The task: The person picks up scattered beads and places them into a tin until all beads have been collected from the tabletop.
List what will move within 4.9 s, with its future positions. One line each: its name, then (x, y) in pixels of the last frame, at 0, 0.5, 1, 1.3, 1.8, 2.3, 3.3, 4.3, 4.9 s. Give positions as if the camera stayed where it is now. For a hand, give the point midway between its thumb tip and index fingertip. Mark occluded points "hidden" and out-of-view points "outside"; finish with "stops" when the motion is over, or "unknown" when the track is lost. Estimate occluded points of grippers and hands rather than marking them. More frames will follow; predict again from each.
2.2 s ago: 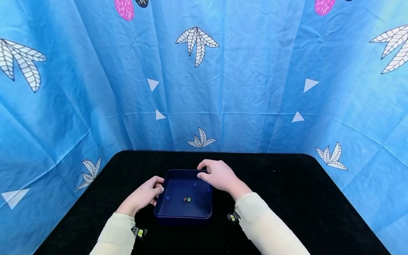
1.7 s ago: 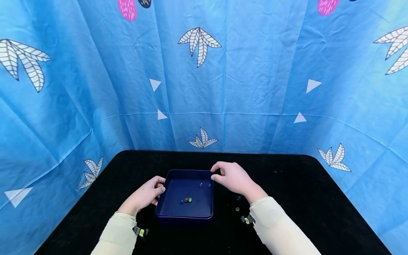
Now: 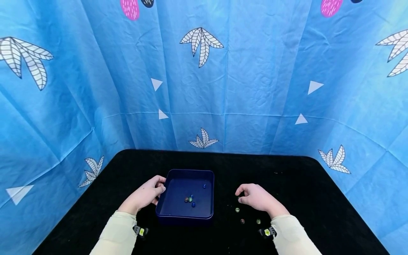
blue glass bead: (239, 198) (239, 198) (239, 196) (237, 193) (234, 188) (229, 180) (202, 171) (189, 171) hidden
right hand: (235, 199) (236, 200) (235, 198) (234, 195) (231, 190) (226, 182) (198, 172) (185, 172) (187, 172)

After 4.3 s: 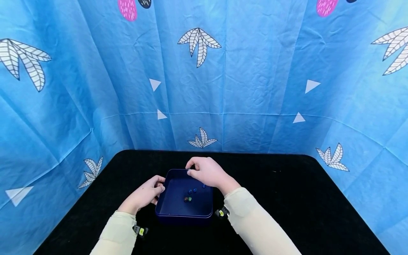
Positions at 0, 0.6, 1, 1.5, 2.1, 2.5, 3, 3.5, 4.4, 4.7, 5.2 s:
green glass bead: (237, 208) (237, 208) (237, 208) (237, 208) (237, 208) (237, 208) (237, 208) (237, 209) (235, 203) (231, 195) (219, 185)
right hand: (184, 171) (187, 171) (195, 172) (208, 172) (226, 182) (235, 192) (237, 202) (233, 207) (232, 204) (228, 196) (215, 186)

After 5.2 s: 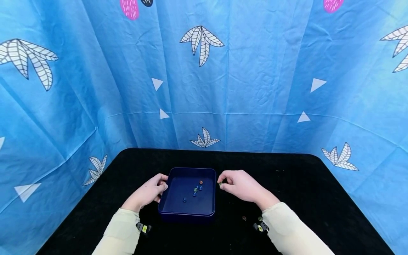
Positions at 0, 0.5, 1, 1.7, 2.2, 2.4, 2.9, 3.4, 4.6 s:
green glass bead: (221, 184) (208, 182) (200, 173) (195, 165) (194, 165) (196, 171) hidden hidden hidden
right hand: (217, 185) (205, 183) (196, 175) (191, 166) (189, 166) (190, 166) (194, 167) (219, 178) (253, 208)

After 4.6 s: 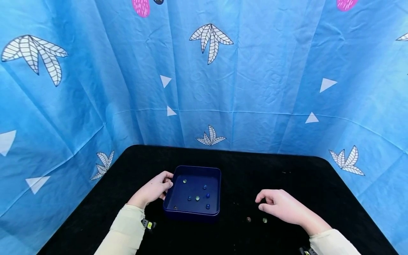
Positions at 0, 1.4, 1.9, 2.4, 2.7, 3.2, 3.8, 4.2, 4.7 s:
yellow-green glass bead: (265, 220) (263, 214) (254, 203) (247, 192) (243, 185) (228, 175) (208, 168) (203, 167) (201, 169)
right hand: (256, 206) (260, 215) (253, 205) (246, 193) (242, 186) (226, 176) (206, 170) (200, 168) (197, 169)

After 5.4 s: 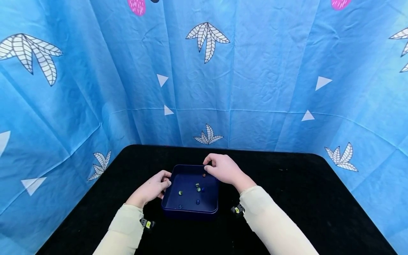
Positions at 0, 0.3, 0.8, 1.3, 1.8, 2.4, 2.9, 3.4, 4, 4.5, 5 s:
reddish-brown glass bead: (247, 217) (247, 217) (247, 217) (247, 217) (247, 217) (247, 217) (246, 213) (247, 214) (240, 196) (218, 177) (203, 164)
right hand: (202, 167) (208, 169) (212, 172) (220, 176) (230, 183) (240, 200) (242, 216) (244, 218) (237, 198) (214, 178) (198, 165)

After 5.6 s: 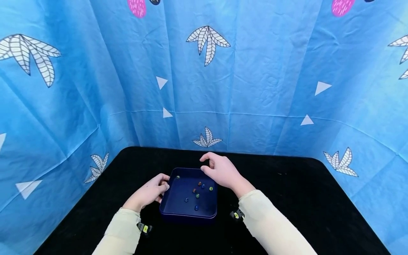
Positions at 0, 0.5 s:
right hand: (198, 164) (206, 163)

